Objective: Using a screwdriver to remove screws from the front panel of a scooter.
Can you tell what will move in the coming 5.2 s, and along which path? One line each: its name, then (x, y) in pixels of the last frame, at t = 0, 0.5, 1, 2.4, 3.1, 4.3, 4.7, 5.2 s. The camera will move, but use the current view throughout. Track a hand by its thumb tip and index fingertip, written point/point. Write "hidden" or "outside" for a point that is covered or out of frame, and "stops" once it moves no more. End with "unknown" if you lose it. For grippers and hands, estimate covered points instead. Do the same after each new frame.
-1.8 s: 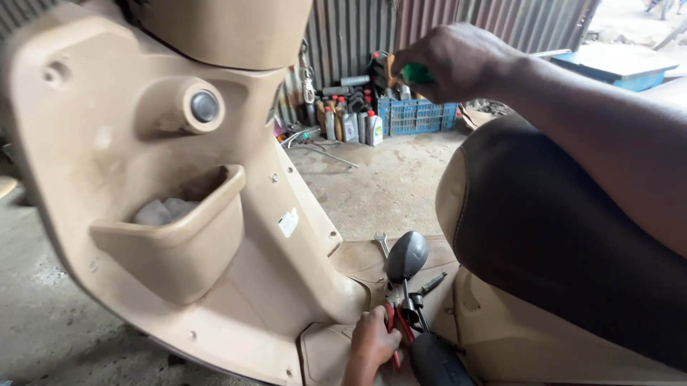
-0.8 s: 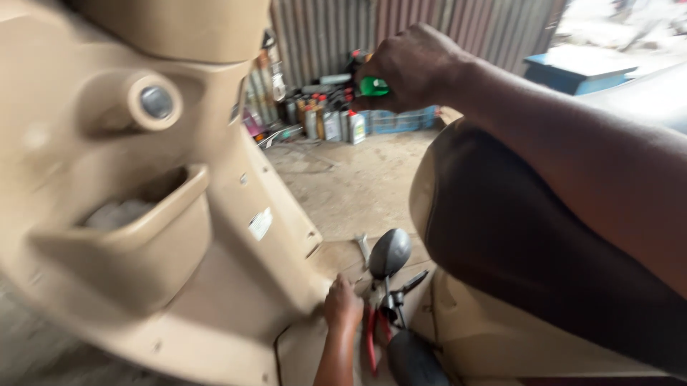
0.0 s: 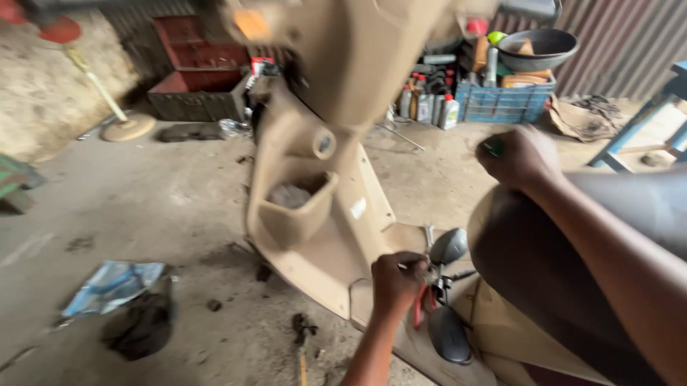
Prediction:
green-handled screwdriver with yellow shaft: (494, 147) (362, 312) hidden outside outside (137, 172) (103, 135) (121, 144)
left hand: (421, 261)/(422, 259) (311, 280)/(321, 270) outside outside outside (159, 64)/(167, 75) (161, 60)/(164, 73) (190, 87)/(195, 99)
right hand: (478, 156)/(482, 150) (401, 350)/(381, 316) unknown

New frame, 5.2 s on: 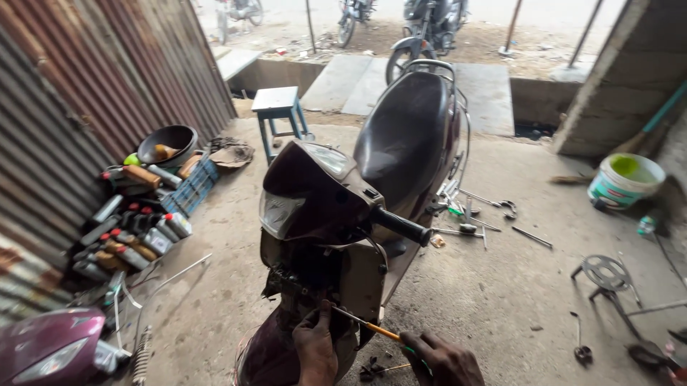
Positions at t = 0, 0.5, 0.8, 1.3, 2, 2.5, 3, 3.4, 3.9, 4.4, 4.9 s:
green-handled screwdriver with yellow shaft: (386, 333) (385, 338) (388, 334) (379, 306) (372, 285) (372, 256) (373, 257) (373, 260) stops
left hand: (325, 302)/(330, 303) (326, 298)/(333, 303) (340, 289)/(344, 292) (340, 261)/(344, 263) (335, 249)/(335, 249) (348, 233)/(350, 239) (356, 236)/(358, 254) (353, 243)/(358, 245) stops
right hand: (406, 351)/(401, 333) (402, 358)/(399, 340) (405, 353)/(400, 346) (391, 326)/(391, 316) (385, 302)/(386, 297) (387, 270)/(389, 271) (384, 263)/(385, 263) (381, 263)/(380, 270) (383, 264)/(376, 273) (389, 282)/(387, 277) (386, 280)/(384, 279)

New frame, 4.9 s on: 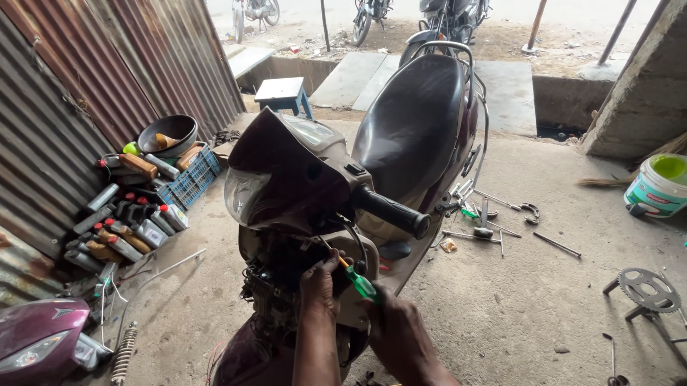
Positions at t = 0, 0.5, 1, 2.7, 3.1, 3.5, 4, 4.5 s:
green-handled screwdriver with yellow shaft: (350, 270) (349, 270) (351, 268) hidden (339, 252) (307, 197) stops
right hand: (368, 294)/(367, 293) (363, 300)/(364, 280) (364, 297)/(366, 294) (378, 233)/(368, 227) (351, 188)/(337, 183) (327, 187)/(318, 185) (328, 186)/(322, 182) (330, 204)/(331, 201)

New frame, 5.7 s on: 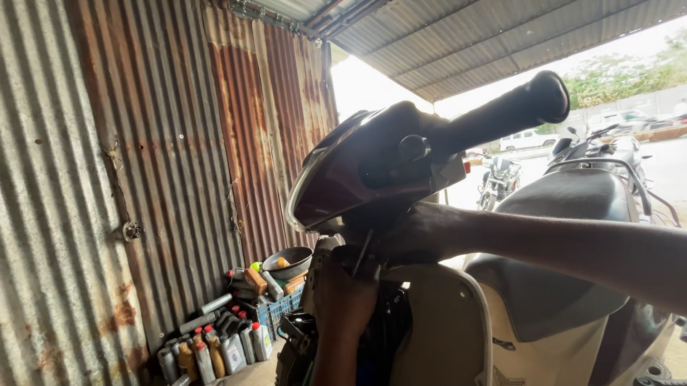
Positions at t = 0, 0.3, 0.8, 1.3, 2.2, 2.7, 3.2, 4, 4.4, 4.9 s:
green-handled screwdriver with yellow shaft: (361, 257) (359, 255) (359, 255) (360, 258) (358, 254) (361, 256) (360, 257) (368, 255) (373, 246) (375, 248)
left hand: (377, 256)/(359, 259) (372, 257)/(357, 254) (374, 258)/(354, 257) (376, 252)/(365, 257) (372, 255)/(359, 256) (373, 253)/(361, 254) (372, 257)/(364, 257) (388, 241)/(373, 253) (386, 246)/(370, 258) (386, 247)/(379, 250)
right hand: (385, 266)/(378, 260) (392, 259)/(385, 254) (397, 262)/(383, 255) (386, 269)/(382, 261) (396, 255)/(374, 244) (392, 266)/(386, 260) (391, 269)/(385, 260) (360, 243)/(358, 216) (377, 247)/(397, 252) (366, 235)/(403, 242)

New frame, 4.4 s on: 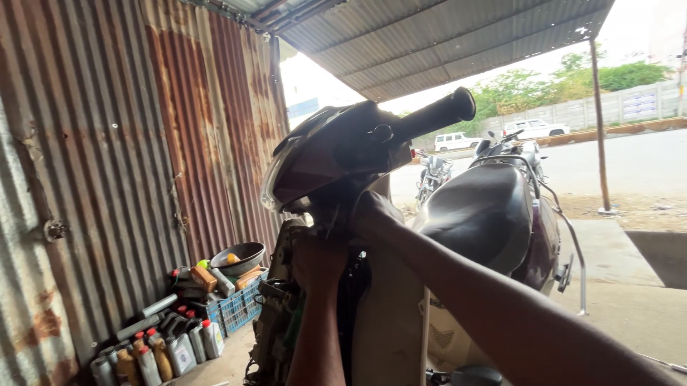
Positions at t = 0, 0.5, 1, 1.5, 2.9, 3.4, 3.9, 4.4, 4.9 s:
left hand: (342, 227)/(328, 238) (342, 225)/(335, 229) (348, 228)/(342, 236) (347, 224)/(344, 234) (345, 230)/(320, 244) (335, 233)/(315, 238) (332, 234)/(317, 241) (334, 235)/(315, 240) (339, 235)/(322, 248)
right hand: (334, 226)/(351, 231) (325, 216)/(355, 222) (336, 222)/(353, 233) (334, 226)/(350, 232) (361, 221)/(366, 223) (370, 209)/(376, 222) (374, 206)/(370, 220) (362, 230)/(363, 233) (356, 230)/(352, 226)

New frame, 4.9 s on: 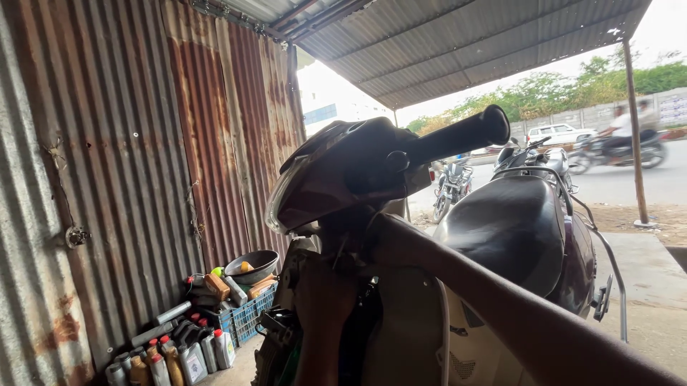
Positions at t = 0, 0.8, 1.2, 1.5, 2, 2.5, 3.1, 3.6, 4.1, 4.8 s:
green-handled screwdriver with yellow shaft: (337, 257) (342, 255) (339, 258) (339, 259) (338, 259) (339, 260) (338, 259) (338, 250) (355, 338) (398, 261)
left hand: (348, 259)/(330, 271) (353, 257)/(343, 270) (351, 257)/(342, 269) (352, 259)/(341, 273) (348, 262)/(342, 275) (350, 266)/(342, 282) (348, 263)/(334, 276) (350, 255)/(343, 273) (342, 257)/(338, 268) (342, 254)/(334, 253)
right hand: (366, 253)/(362, 248) (343, 248)/(351, 234) (344, 261)/(356, 245) (351, 256)/(355, 241) (353, 259)/(356, 252) (349, 257)/(351, 250) (348, 262)/(351, 245) (368, 342)/(356, 342) unknown

